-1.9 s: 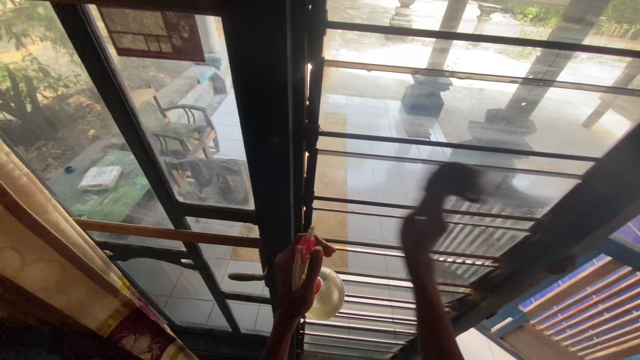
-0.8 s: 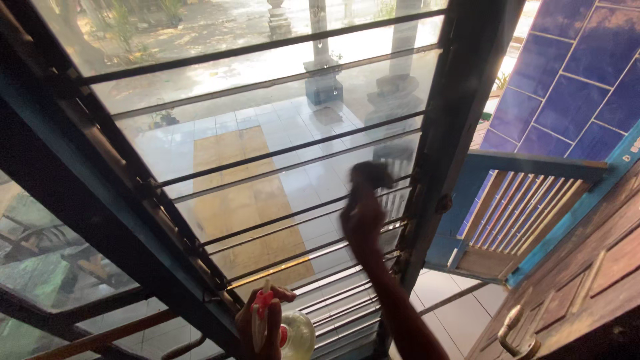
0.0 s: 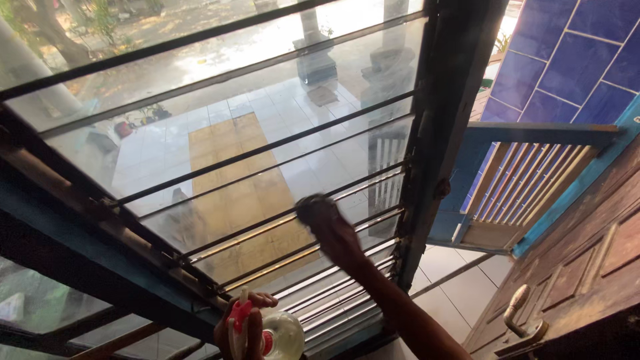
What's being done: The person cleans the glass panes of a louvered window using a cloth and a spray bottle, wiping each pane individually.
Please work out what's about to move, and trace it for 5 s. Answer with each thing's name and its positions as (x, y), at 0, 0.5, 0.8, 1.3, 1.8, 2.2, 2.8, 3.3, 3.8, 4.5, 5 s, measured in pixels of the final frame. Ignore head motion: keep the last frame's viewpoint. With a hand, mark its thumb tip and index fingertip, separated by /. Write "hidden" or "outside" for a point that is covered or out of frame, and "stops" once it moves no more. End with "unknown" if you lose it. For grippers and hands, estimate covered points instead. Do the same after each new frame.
dark gray cleaning cloth: (315, 210) (357, 188) (228, 247) (390, 198) (228, 265) (385, 202) (347, 214) (353, 213) (267, 244) (343, 206) (378, 198)
round spray bottle with red trigger head: (270, 330) (262, 331) (240, 335) outside (203, 354) (214, 342) (238, 331) (249, 332) (209, 355) outside (226, 333)
left hand: (256, 310)/(260, 299) (247, 314)/(253, 307) (233, 311)/(238, 303) (191, 330)/(202, 322) (195, 327)/(202, 318) (206, 315)/(217, 309) (227, 309)/(234, 299) (237, 311)/(241, 302) (196, 331)/(207, 321) (180, 332)/(191, 325) (215, 311)/(223, 303)
right hand: (313, 230)/(309, 218) (326, 220)/(331, 206) (231, 286)/(219, 271) (372, 209)/(379, 198) (227, 292)/(223, 280) (375, 217)/(378, 199) (334, 227)/(335, 209) (338, 235)/(340, 218) (263, 265)/(257, 251) (329, 227)/(324, 211) (363, 203)/(375, 196)

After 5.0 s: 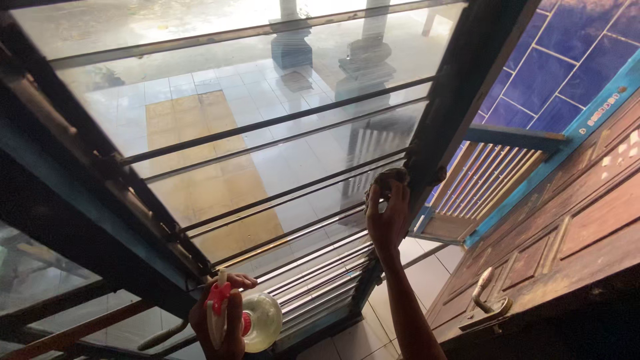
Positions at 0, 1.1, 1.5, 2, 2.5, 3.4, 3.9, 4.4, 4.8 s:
dark gray cleaning cloth: (390, 183) (388, 181) (399, 178) (248, 236) (239, 261) (252, 248) (379, 195) (291, 233) (283, 270)
round spray bottle with red trigger head: (248, 314) (250, 318) (248, 319) (226, 351) (207, 353) (245, 319) (262, 308) (255, 315) (261, 308)
left hand: (237, 292)/(241, 284) (240, 295)/(243, 289) (235, 295)/(242, 288) (216, 322)/(224, 315) (194, 328)/(204, 319) (236, 293)/(241, 288) (251, 282)/(257, 277) (244, 292)/(250, 285) (251, 287)/(256, 279)
right hand: (376, 187)/(386, 181) (374, 185)/(383, 177) (389, 182)/(399, 174) (236, 247)/(230, 241) (240, 277)/(230, 274) (251, 260)/(245, 254) (379, 205)/(377, 198) (281, 243)/(281, 236) (297, 270)/(293, 257)

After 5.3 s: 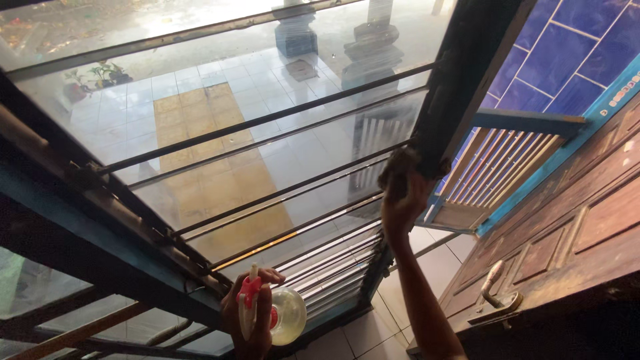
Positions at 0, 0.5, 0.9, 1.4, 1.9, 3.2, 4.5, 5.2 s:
dark gray cleaning cloth: (400, 168) (399, 173) (396, 177) (315, 200) (398, 200) (374, 198) (368, 224) (299, 230)
round spray bottle with red trigger head: (274, 308) (288, 301) (291, 300) (266, 307) (238, 335) (333, 311) (292, 344) (262, 340)
left hand: (266, 284)/(271, 277) (278, 278)/(281, 272) (280, 276)/(283, 272) (258, 282)/(261, 278) (228, 307)/(238, 302) (335, 287)/(334, 289) (278, 318)/(283, 318) (254, 321)/(256, 316)
right hand: (396, 175)/(404, 169) (399, 176)/(405, 168) (392, 180)/(398, 173) (319, 212)/(320, 205) (393, 204)/(403, 202) (373, 197)/(375, 195) (367, 228)/(370, 222) (298, 239)/(297, 235)

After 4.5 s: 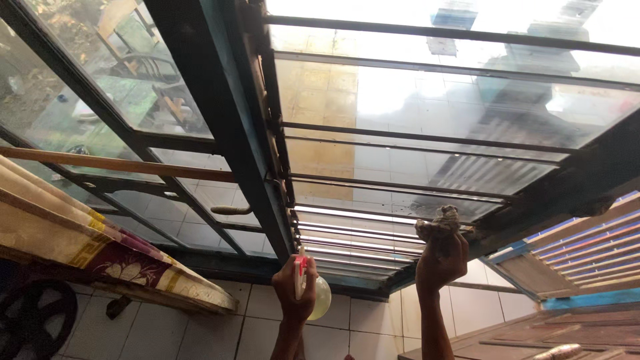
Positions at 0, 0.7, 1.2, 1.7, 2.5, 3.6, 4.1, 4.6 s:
dark gray cleaning cloth: (440, 227) (364, 196) (348, 196) (472, 193) (301, 181) (390, 204) (319, 193) (435, 234)
round spray bottle with red trigger head: (310, 289) (288, 268) (299, 252) (311, 250) (286, 260) (315, 254) (286, 244) (330, 248)
left hand: (309, 259)/(313, 262) (289, 249)/(293, 245) (297, 235)/(302, 230) (311, 232)/(316, 227) (285, 238)/(288, 234) (314, 236)/(319, 230) (282, 224)/(286, 220) (329, 229)/(334, 228)
right hand: (437, 230)/(444, 227) (359, 204)/(361, 200) (354, 200)/(363, 196) (473, 198)/(477, 199) (298, 191)/(296, 188) (389, 207)/(393, 205) (307, 202)/(308, 193) (431, 238)/(440, 240)

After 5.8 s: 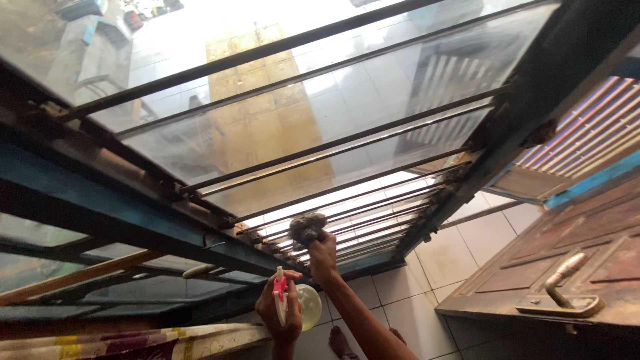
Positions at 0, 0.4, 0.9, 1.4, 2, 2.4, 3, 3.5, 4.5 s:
dark gray cleaning cloth: (307, 229) (377, 210) (394, 198) (311, 227) (322, 270) (347, 254) (340, 219) (351, 221) (412, 207)
round spray bottle with red trigger head: (298, 300) (298, 301) (282, 310) (269, 315) (251, 306) (253, 288) (247, 297) (262, 301) (280, 271)
left hand: (290, 283)/(293, 275) (290, 280)/(293, 273) (271, 291)/(275, 283) (255, 300)/(257, 290) (242, 295)/(235, 287) (239, 263)/(224, 248) (236, 275)/(233, 267) (250, 276)/(247, 267) (268, 248)/(267, 239)
right hand: (305, 236)/(300, 237) (387, 209)/(385, 205) (400, 206)/(404, 207) (312, 237)/(305, 227) (325, 270)/(320, 264) (351, 255)/(346, 247) (340, 217)/(343, 211) (356, 226)/(363, 214) (407, 202)/(417, 200)

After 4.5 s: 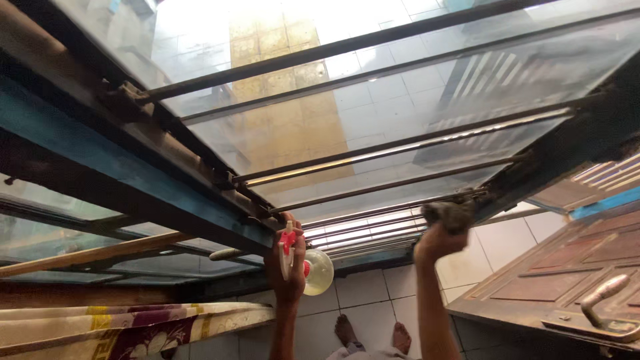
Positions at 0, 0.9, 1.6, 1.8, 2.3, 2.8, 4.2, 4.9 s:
dark gray cleaning cloth: (448, 215) (326, 230) (412, 212) (351, 225) (421, 243) (330, 213) (461, 227) (411, 205)
round spray bottle with red trigger head: (308, 264) (295, 266) (295, 275) (296, 279) (289, 288) (265, 346) (344, 318) (343, 285)
left hand: (298, 239)/(297, 229) (289, 243)/(290, 234) (290, 248)/(290, 238) (288, 250)/(288, 238) (286, 255)/(286, 241) (258, 309)/(257, 289) (340, 293)/(343, 290) (340, 268)/(341, 264)
right hand: (444, 209)/(455, 208) (332, 225)/(330, 220) (410, 214)/(419, 214) (347, 229)/(354, 224) (431, 246)/(434, 236) (317, 221)/(320, 210) (471, 237)/(476, 225) (402, 203)/(413, 199)

